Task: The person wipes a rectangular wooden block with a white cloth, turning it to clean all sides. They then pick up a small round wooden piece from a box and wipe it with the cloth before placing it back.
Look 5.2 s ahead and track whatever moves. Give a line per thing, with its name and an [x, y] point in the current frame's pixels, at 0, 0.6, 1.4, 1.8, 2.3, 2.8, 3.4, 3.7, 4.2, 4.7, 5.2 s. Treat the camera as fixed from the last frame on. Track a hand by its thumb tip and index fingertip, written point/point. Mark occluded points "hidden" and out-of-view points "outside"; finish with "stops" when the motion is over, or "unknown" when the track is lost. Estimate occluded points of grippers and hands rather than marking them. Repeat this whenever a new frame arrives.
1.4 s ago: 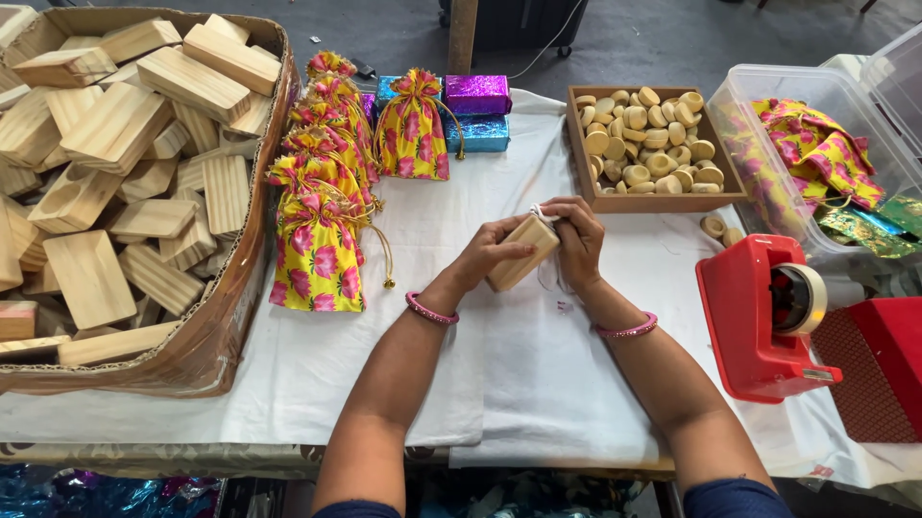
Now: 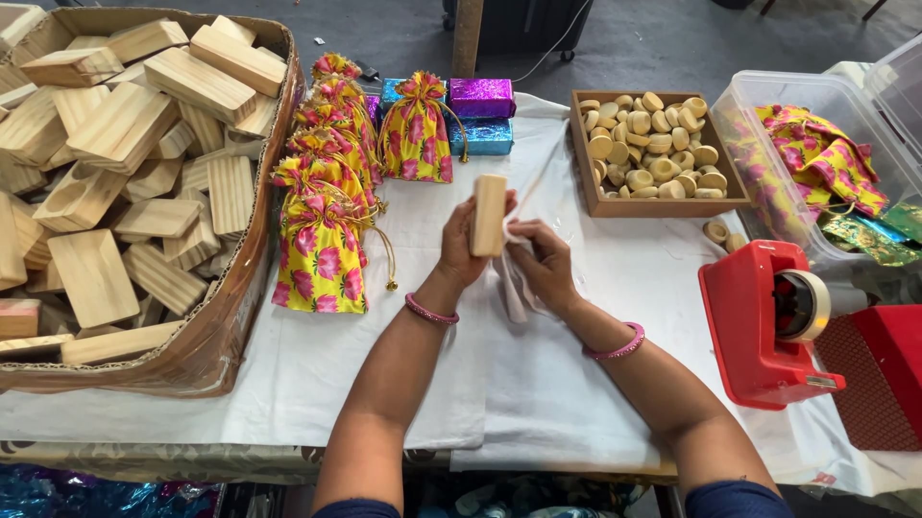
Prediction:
rectangular wooden block: [488, 216] [498, 235] [506, 233] [514, 235] [509, 228] [511, 231] [485, 205] [489, 205] [490, 211] [510, 219] [512, 221]
white wiping cloth: [516, 276] [512, 245] [499, 263] [536, 224] [528, 223] [535, 231] [519, 258] [516, 258] [500, 256] [518, 248] [571, 261]
left hand: [466, 195]/[491, 184] [486, 208]/[529, 206] [494, 211]/[528, 214] [514, 216]/[519, 192] [504, 216]/[510, 184] [501, 219]/[515, 186] [463, 195]/[473, 182] [465, 193]/[472, 173] [468, 193]/[495, 191] [489, 200]/[519, 191] [495, 203]/[509, 185]
right hand: [508, 250]/[504, 238] [507, 254]/[508, 244] [503, 264]/[503, 257] [540, 229]/[536, 212] [536, 231]/[529, 211] [544, 222]/[540, 206] [511, 266]/[492, 250] [501, 269]/[486, 256] [503, 267]/[491, 252] [520, 246]/[506, 229] [513, 242]/[507, 218]

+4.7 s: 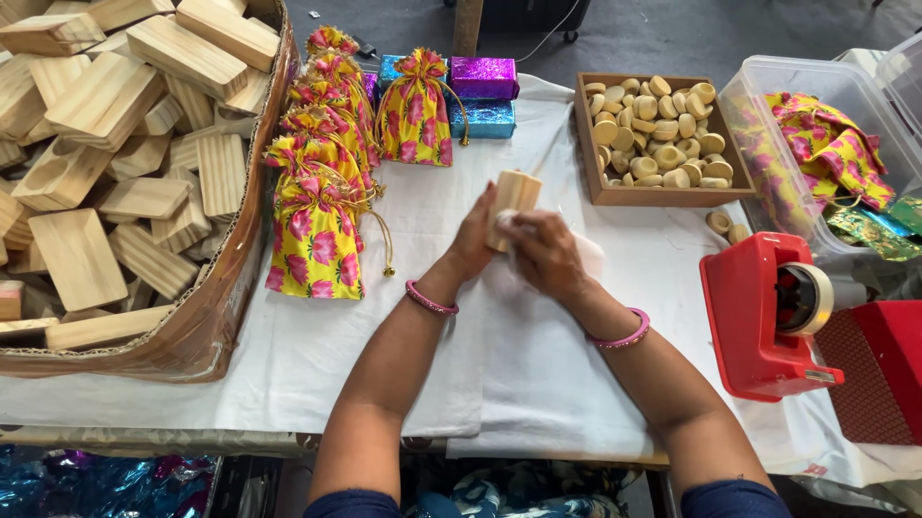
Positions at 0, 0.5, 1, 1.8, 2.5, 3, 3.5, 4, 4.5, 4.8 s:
rectangular wooden block: [513, 207] [515, 209] [512, 213] [494, 200] [499, 206] [498, 208] [502, 206] [496, 203] [503, 209] [516, 225]
white wiping cloth: [521, 237] [576, 252] [546, 224] [507, 239] [556, 250] [515, 237] [509, 238] [503, 236] [511, 237] [553, 199]
left hand: [492, 187]/[522, 178] [499, 191]/[512, 172] [485, 185]/[513, 177] [479, 181]/[492, 163] [471, 183]/[484, 170] [477, 186]/[490, 170] [486, 185]/[505, 179] [481, 183]/[500, 179] [494, 191]/[514, 186] [514, 203]/[526, 192]
right hand: [523, 235]/[510, 217] [517, 232]/[511, 206] [524, 222]/[517, 210] [506, 249]/[504, 241] [511, 262]/[507, 264] [516, 249]/[516, 242] [511, 254]/[497, 245] [511, 252]/[495, 240] [517, 237]/[507, 230] [552, 204]/[548, 190]

